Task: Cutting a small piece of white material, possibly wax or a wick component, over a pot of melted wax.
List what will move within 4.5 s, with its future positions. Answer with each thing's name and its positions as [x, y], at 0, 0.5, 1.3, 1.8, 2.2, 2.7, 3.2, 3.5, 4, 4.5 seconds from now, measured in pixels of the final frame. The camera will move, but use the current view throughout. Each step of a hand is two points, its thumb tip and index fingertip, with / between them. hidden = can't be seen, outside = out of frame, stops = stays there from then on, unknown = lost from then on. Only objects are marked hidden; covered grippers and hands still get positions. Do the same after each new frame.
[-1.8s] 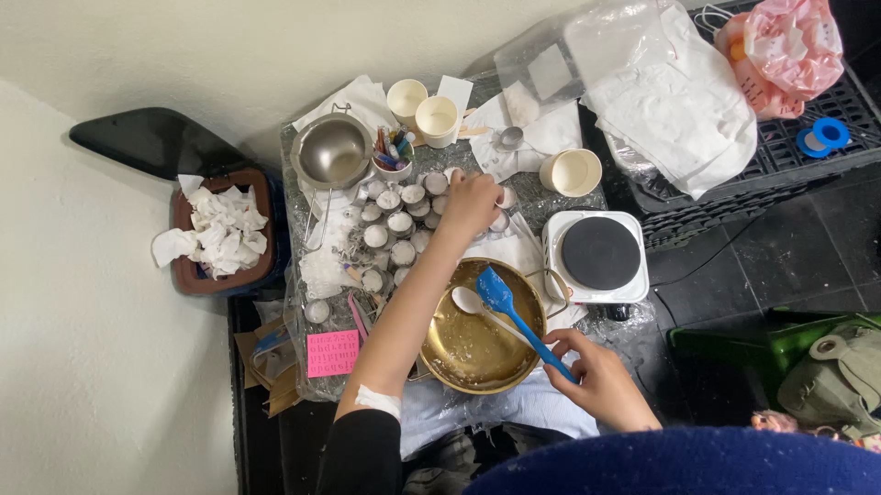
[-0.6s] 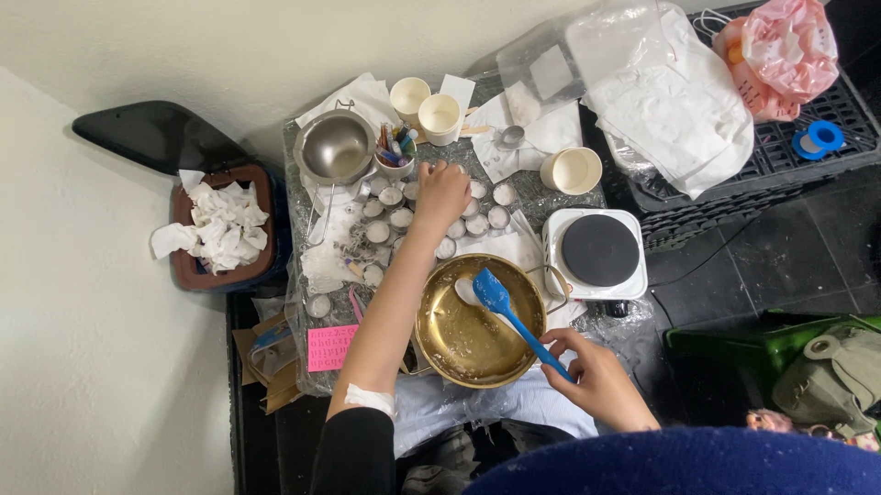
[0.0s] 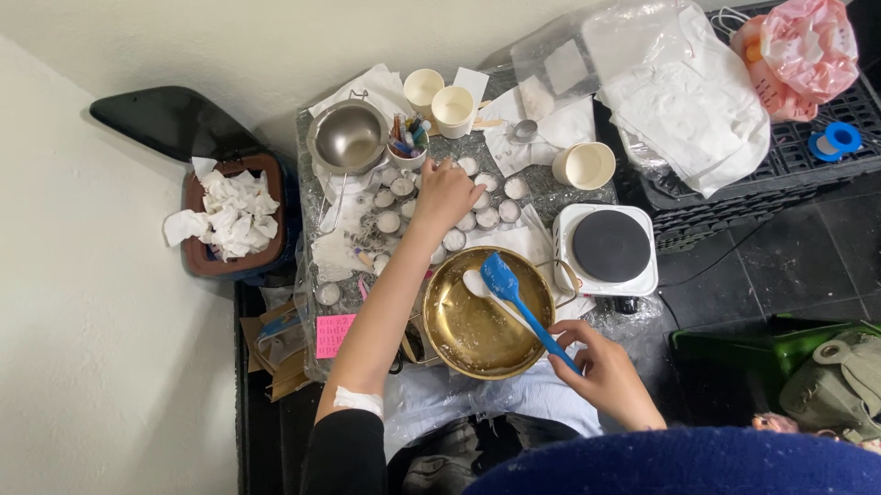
blue silicone spatula: [524, 309] [555, 281] [468, 301] [388, 297] [326, 333] [349, 311] stops
white plastic spoon: [504, 305] [504, 305] hidden hidden hidden [369, 332] [364, 317] [356, 314] stops
left hand: [481, 188]/[465, 194] [427, 238]/[424, 237] [417, 345]/[406, 322] [412, 332]/[412, 315] [358, 323]/[364, 313] [370, 305]/[365, 306] [376, 301]/[362, 302] [355, 300]/[350, 295] [386, 330]/[379, 320] [396, 344]/[390, 323]
right hand: [551, 361]/[553, 333] [569, 334]/[581, 300] [509, 323]/[519, 313] [433, 338]/[441, 317] [370, 391]/[363, 331] [480, 318]/[487, 288] [519, 302]/[530, 276] [524, 303]/[537, 279] [499, 316]/[490, 294] [429, 356]/[419, 348]

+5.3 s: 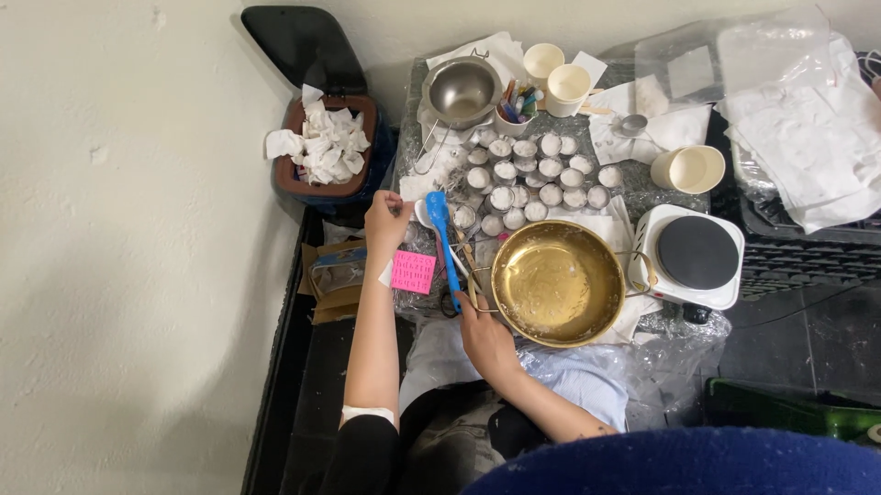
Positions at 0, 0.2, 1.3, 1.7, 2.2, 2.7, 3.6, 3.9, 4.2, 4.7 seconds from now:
black-handled scissors: [454, 293] [453, 295] [458, 301] [475, 317] [571, 313] [653, 277] [650, 269] [651, 266] [651, 270] [642, 269]
white embossed wax sheet: [417, 190] [405, 189] [443, 237] [448, 219] [514, 251] [575, 265] [579, 259] [582, 264] [577, 266] [576, 268]
left hand: [408, 202]/[396, 199] [392, 193]/[381, 191] [430, 247]/[433, 235] [433, 231]/[433, 221] [500, 264]/[501, 247] [556, 293]/[545, 255] [561, 289]/[549, 256] [566, 294]/[557, 262] [575, 300]/[565, 272] [575, 300]/[569, 279]
right hand: [465, 320]/[462, 292] [462, 320]/[463, 293] [489, 301]/[454, 320] [500, 327]/[462, 324] [542, 340]/[550, 316] [591, 303]/[613, 283] [592, 298]/[612, 279] [594, 301]/[608, 282] [590, 301]/[611, 281] [591, 307]/[604, 286]

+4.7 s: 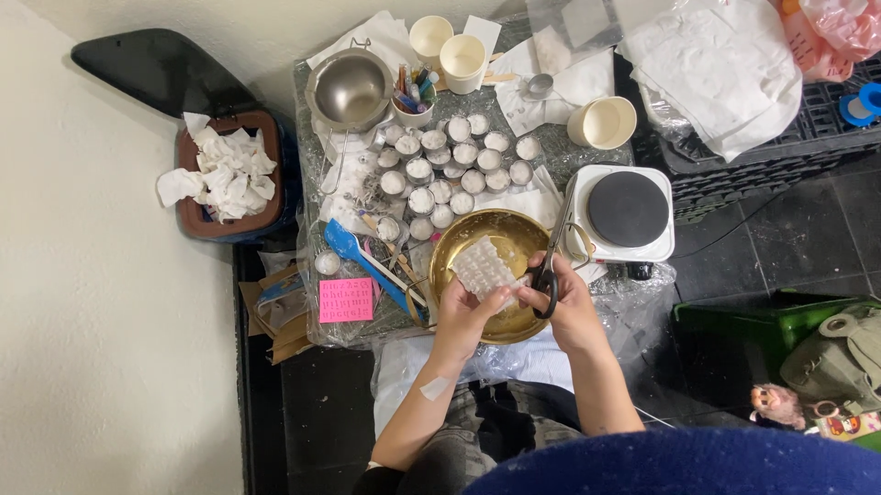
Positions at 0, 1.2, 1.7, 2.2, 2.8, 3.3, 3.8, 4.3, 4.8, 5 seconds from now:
black-handled scissors: [553, 253] [562, 299] [535, 329] [529, 332] [527, 325] [555, 338] [566, 264] [560, 280] [535, 326] [532, 329]
white embossed wax sheet: [485, 271] [469, 262] [456, 260] [458, 260] [459, 261] [460, 261] [486, 268] [487, 270] [468, 253] [467, 255]
left hand: [503, 290]/[495, 266] [489, 281]/[480, 260] [475, 279]/[475, 272] [478, 283]/[477, 279] [479, 285]/[477, 277] [478, 283]/[477, 273] [498, 294]/[499, 287] [494, 293]/[497, 289] [476, 280]/[483, 275] [475, 280]/[482, 275]
right hand: [520, 294]/[531, 266] [538, 322]/[550, 280] [535, 358]/[522, 322] [525, 356]/[516, 328] [524, 348]/[519, 321] [536, 346]/[536, 321] [520, 294]/[539, 269] [526, 292]/[542, 276] [532, 364]/[528, 336] [528, 366]/[521, 340]

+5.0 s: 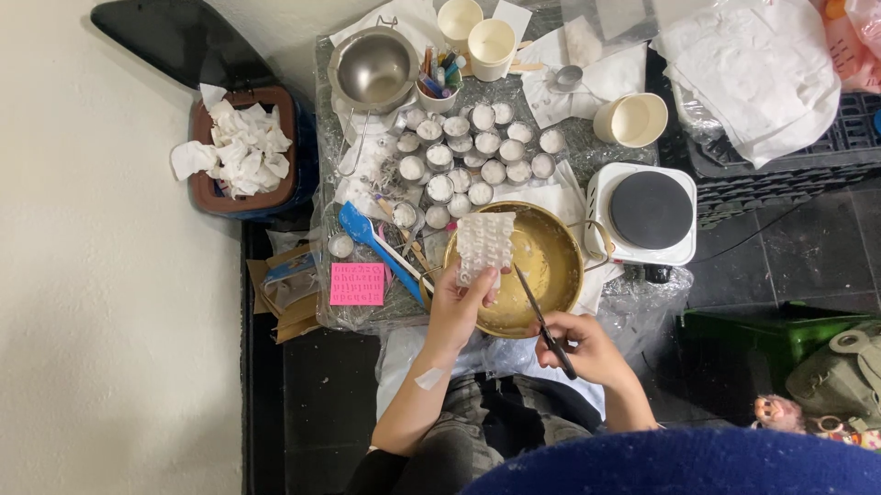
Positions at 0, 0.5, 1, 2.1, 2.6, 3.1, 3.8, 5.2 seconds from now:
black-handled scissors: [544, 325] [546, 325] [550, 326] [556, 331] [558, 334] [557, 334] [586, 276] [601, 259]
white embossed wax sheet: [485, 245] [487, 249] [491, 251] [500, 251] [503, 255] [505, 258] [499, 252] [509, 274]
left hand: [491, 271]/[498, 266] [493, 275]/[496, 277] [498, 278]/[499, 276] [497, 271]/[505, 270] [497, 276]/[504, 275] [498, 280]/[501, 281] [501, 274]/[506, 266] [518, 284]/[511, 251]
right hand: [537, 361]/[532, 334] [543, 359]/[533, 332] [543, 361]/[535, 330] [551, 367]/[540, 333] [556, 369]/[544, 336] [558, 372]/[543, 338] [540, 306]/[556, 279] [544, 283]/[565, 263]

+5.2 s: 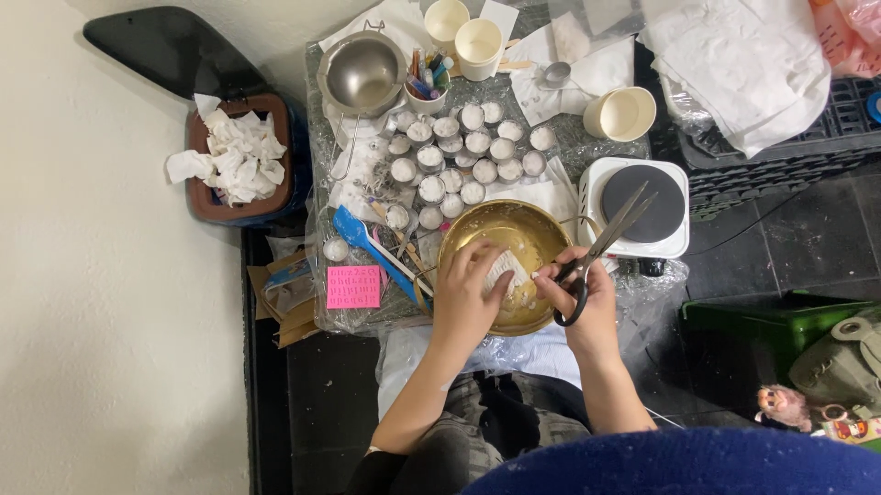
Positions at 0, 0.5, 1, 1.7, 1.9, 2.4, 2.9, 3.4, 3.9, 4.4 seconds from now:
black-handled scissors: [595, 253] [583, 252] [584, 258] [514, 322] [515, 324] [518, 313] [547, 284] [565, 274] [576, 273] [569, 267]
tealight candle in metal cup: [336, 249] [336, 249] [336, 249] [336, 249] [336, 249] [336, 249] [334, 251] [333, 253] [421, 253] [509, 252]
tiny white wax piece: [534, 276] [525, 282] [512, 281] [496, 273] [495, 273] [494, 272] hidden hidden hidden hidden
left hand: [512, 281]/[503, 248] [517, 291]/[519, 273] [509, 288]/[507, 277] [494, 280]/[491, 276] [492, 280]/[488, 279] [492, 277]/[491, 272] [344, 251]/[340, 247] [348, 257]/[334, 242] [403, 250]/[392, 231] [500, 272]/[491, 270]
right hand: [539, 279]/[559, 258] [532, 286]/[544, 264] [546, 289]/[546, 267] [514, 363]/[496, 336] [510, 362]/[500, 334] [513, 353]/[503, 330] [528, 314]/[527, 297] [541, 303]/[542, 284] [551, 296]/[553, 280] [546, 291]/[552, 271]

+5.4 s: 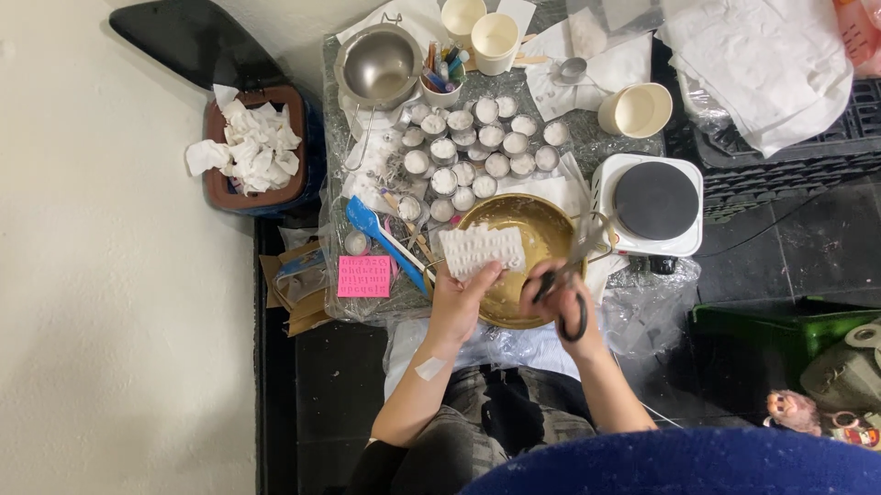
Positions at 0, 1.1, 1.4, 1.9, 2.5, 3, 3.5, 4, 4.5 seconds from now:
black-handled scissors: [571, 272] [542, 315] [542, 317] [547, 325] [546, 333] [538, 334] [530, 326] [527, 320] [535, 320]
white embossed wax sheet: [482, 252] [490, 258] [491, 259] [488, 261] [487, 262] [484, 264] [484, 272] stops
left hand: [496, 266]/[494, 248] [498, 276]/[489, 255] [499, 278]/[487, 254] [492, 276]/[483, 257] [493, 276]/[486, 257] [494, 278]/[483, 259] [502, 280]/[489, 257] [512, 284]/[511, 265] [508, 281]/[499, 256]
right hand: [570, 293]/[541, 272] [537, 352]/[519, 334] [538, 353]/[521, 335] [538, 357]/[530, 340] [536, 366]/[528, 345] [531, 373]/[522, 349] [520, 365]/[515, 344] [514, 356]/[510, 341] [525, 355]/[526, 344]

